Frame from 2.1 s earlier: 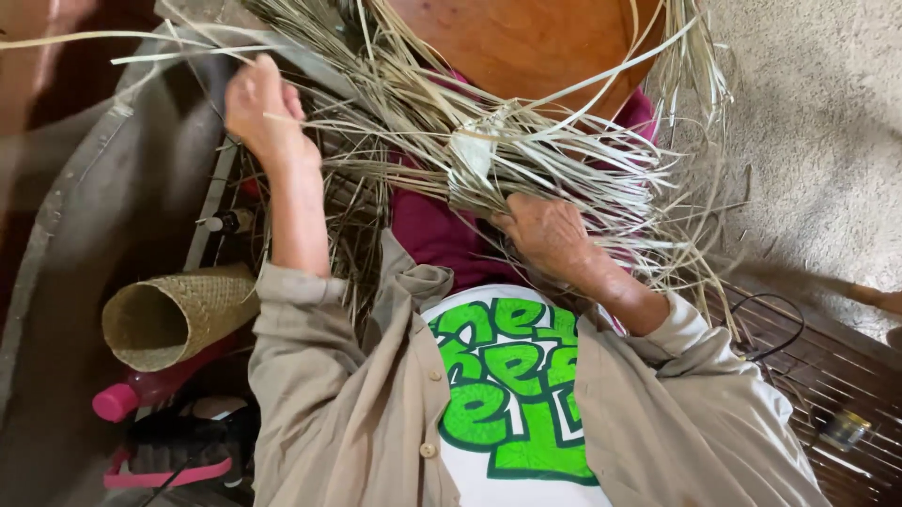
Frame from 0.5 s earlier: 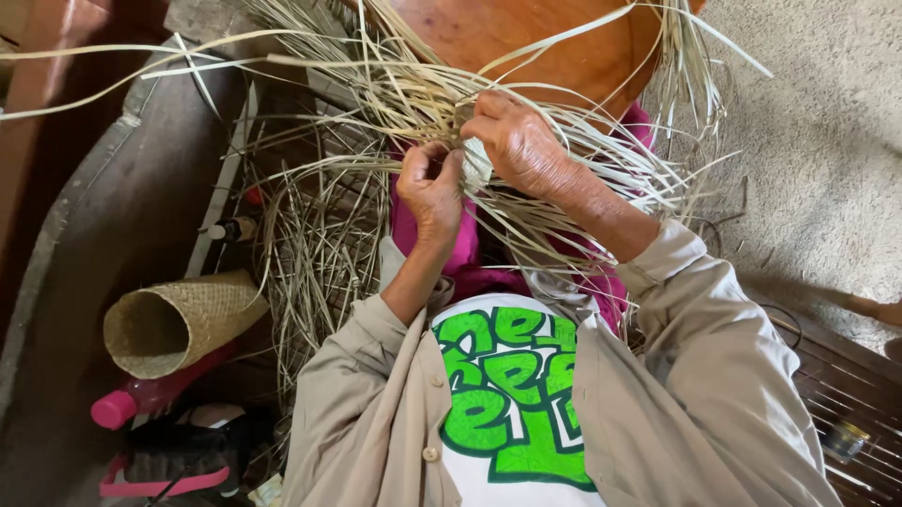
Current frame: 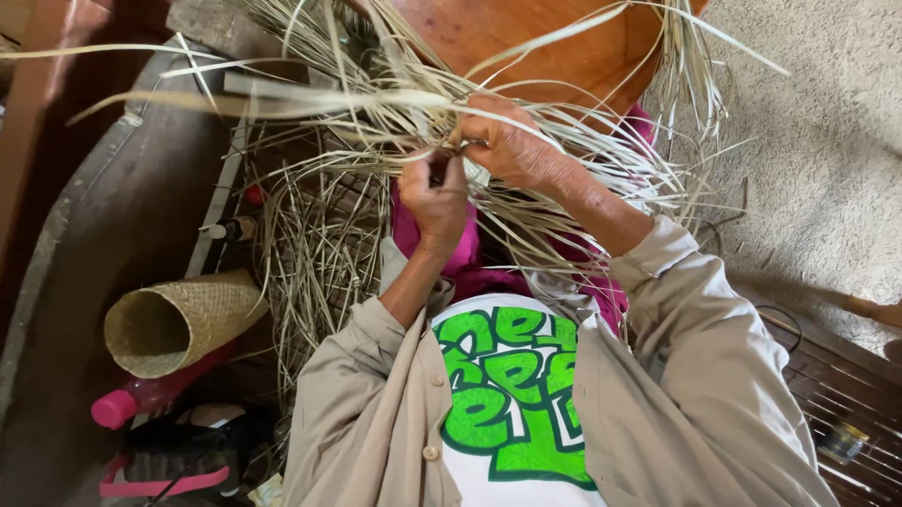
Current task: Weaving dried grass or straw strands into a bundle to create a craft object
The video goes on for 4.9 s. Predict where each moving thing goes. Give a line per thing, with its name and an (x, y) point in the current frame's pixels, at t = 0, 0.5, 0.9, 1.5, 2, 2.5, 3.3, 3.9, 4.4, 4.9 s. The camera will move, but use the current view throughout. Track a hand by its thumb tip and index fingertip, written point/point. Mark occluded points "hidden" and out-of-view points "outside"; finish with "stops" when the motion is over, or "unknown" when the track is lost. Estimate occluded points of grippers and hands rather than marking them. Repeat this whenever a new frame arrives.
left hand: (458, 156)/(452, 148) (460, 152)/(456, 160) (426, 156)/(433, 165) (461, 168)/(450, 155) (452, 168)/(448, 165) (449, 154)/(443, 150) (461, 161)/(457, 158) (466, 162)/(463, 153) (460, 165)/(453, 170) (456, 164)/(455, 169)
right hand: (468, 143)/(459, 145) (441, 190)/(454, 189) (423, 314)/(376, 266) (630, 60)/(618, 76) (456, 151)/(456, 159) (453, 145)/(454, 146) (474, 171)/(473, 164) (484, 170)/(484, 171) (452, 138)/(449, 139) (452, 149)/(466, 150)

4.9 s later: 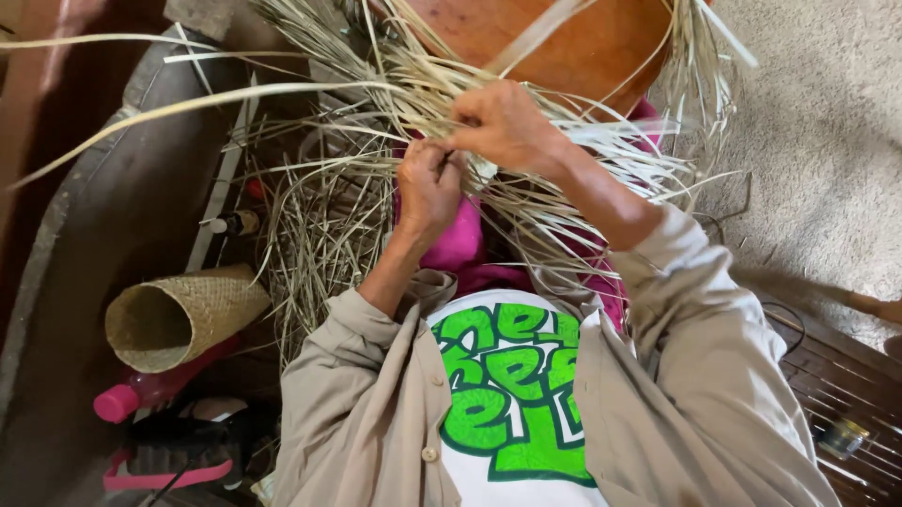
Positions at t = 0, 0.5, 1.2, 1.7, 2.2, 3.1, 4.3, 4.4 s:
partly woven straw bundle: (476, 155) (480, 145) (480, 151) (486, 144) (482, 144) (488, 139) (479, 147) (480, 147)
left hand: (456, 159)/(454, 164) (464, 149)/(455, 157) (468, 151)/(462, 152) (467, 144)/(456, 133) (410, 100)/(413, 99) (482, 155)/(463, 147) (471, 162)/(468, 167) (471, 160)/(468, 167)
right hand: (451, 144)/(466, 145) (483, 172)/(468, 162) (489, 139)/(474, 131) (482, 237)/(463, 217) (514, 201)/(515, 198) (507, 133)/(516, 118) (480, 152)/(486, 163) (484, 151)/(490, 160)

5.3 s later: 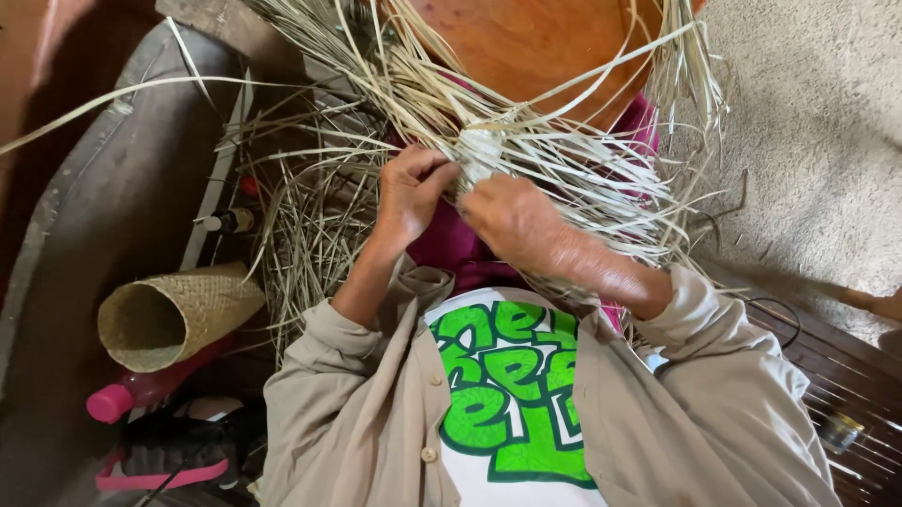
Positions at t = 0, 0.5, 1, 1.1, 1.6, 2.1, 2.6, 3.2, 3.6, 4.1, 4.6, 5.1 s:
left hand: (459, 170)/(455, 166) (451, 162)/(449, 163) (453, 155)/(451, 158) (460, 159)/(457, 151) (463, 158)/(455, 155) (470, 162)/(468, 156) (463, 160)/(452, 171) (459, 159)/(457, 156) (465, 159)/(464, 158) (478, 154)/(466, 158) (427, 118)/(429, 120) (407, 151)/(414, 150)
right hand: (474, 206)/(470, 206) (449, 144)/(454, 143) (442, 141)/(455, 145) (445, 141)/(459, 146) (474, 169)/(474, 170) (483, 175)/(487, 174) (466, 153)/(445, 148) (462, 152)/(463, 147) (482, 176)/(496, 166) (488, 221)/(496, 193) (521, 202)/(524, 207) (513, 187)/(517, 178)

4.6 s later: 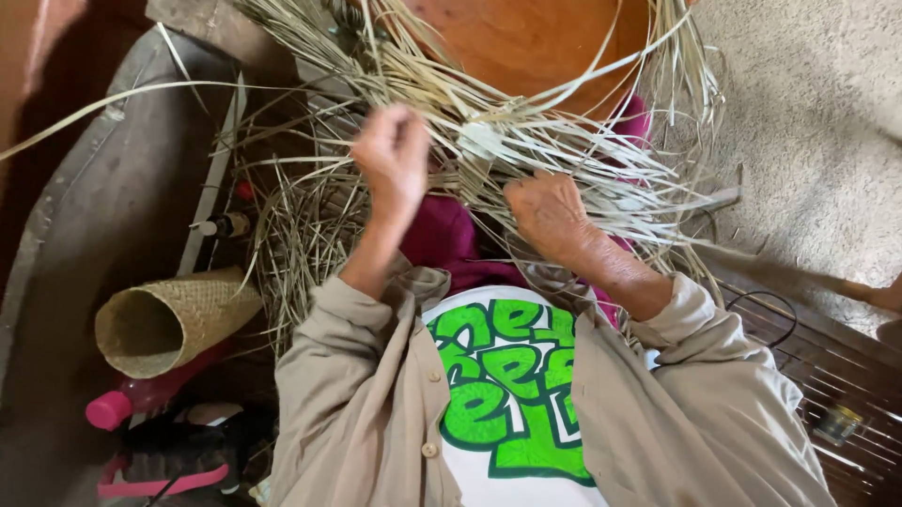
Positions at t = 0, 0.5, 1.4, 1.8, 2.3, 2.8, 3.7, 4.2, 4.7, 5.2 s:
left hand: (420, 118)/(422, 120) (401, 152)/(407, 150) (412, 169)/(399, 178) (418, 175)/(413, 183) (460, 153)/(457, 163) (463, 151)/(454, 148) (464, 145)/(452, 147) (466, 147)/(459, 144) (458, 149)/(445, 143) (458, 144)/(444, 140)
right hand: (516, 200)/(520, 205) (508, 185)/(511, 176) (510, 172)/(516, 148) (463, 106)/(454, 64) (459, 160)/(476, 163) (479, 162)/(491, 123) (461, 143)/(449, 136) (464, 143)/(448, 135) (459, 147)/(459, 141) (464, 132)/(455, 139)

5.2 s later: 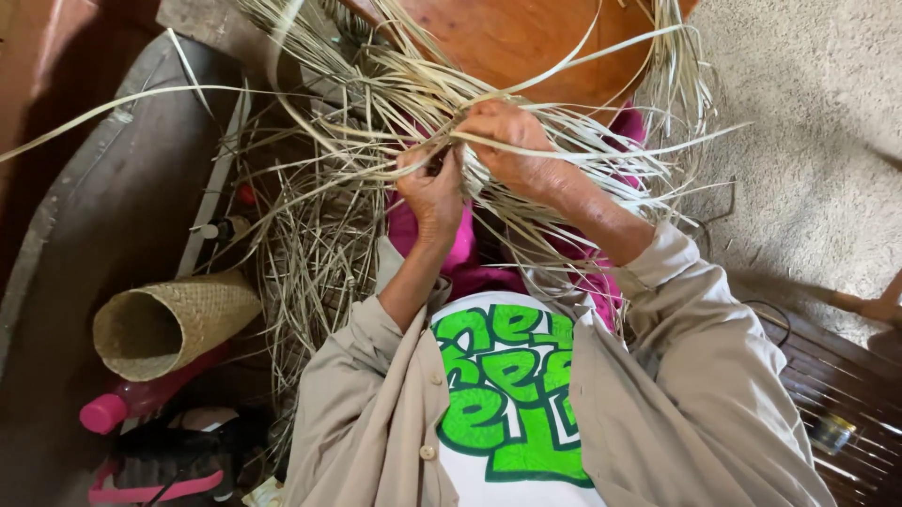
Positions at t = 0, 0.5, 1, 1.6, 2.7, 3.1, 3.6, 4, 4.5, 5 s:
left hand: (461, 148)/(447, 143) (462, 152)/(456, 149) (459, 146)/(454, 162) (485, 214)/(477, 225) (396, 260)/(379, 214) (420, 225)/(408, 218) (452, 164)/(452, 187) (457, 167)/(451, 165) stops
right hand: (467, 136)/(459, 142) (462, 137)/(464, 147) (452, 146)/(458, 148) (493, 121)/(464, 76) (489, 175)/(489, 174) (441, 156)/(439, 155) (439, 136)/(452, 143) (451, 106)/(464, 120) (437, 119)/(446, 118) (441, 132)/(456, 133)

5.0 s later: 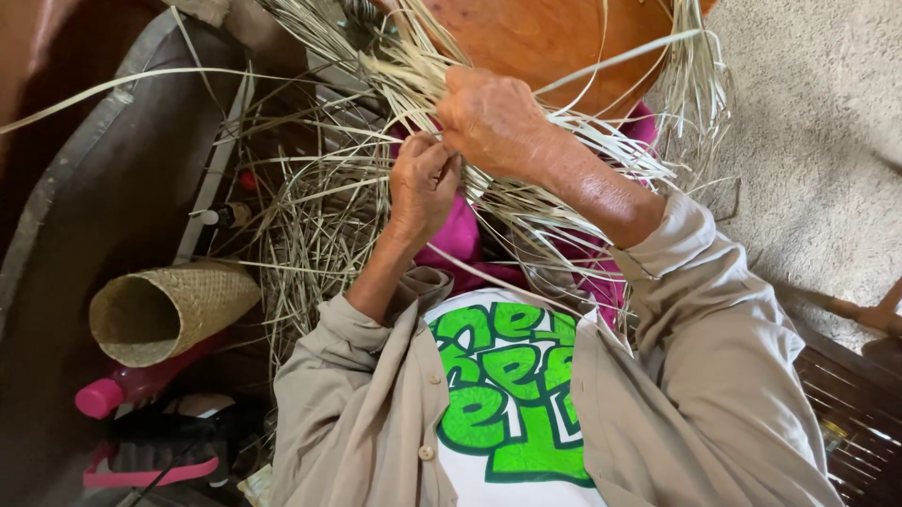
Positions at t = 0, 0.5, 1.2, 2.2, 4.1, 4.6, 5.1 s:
partly woven straw bundle: (475, 161) (478, 158) (480, 158) (480, 154) (482, 140) (475, 144) (472, 146)
left hand: (457, 159)/(458, 152) (448, 158)/(458, 157) (464, 160)/(464, 156) (462, 154)/(464, 146) (464, 140)/(452, 127) stops
right hand: (449, 125)/(464, 127) (451, 126)/(462, 135) (451, 107)/(456, 111) (466, 150)/(482, 152) unknown

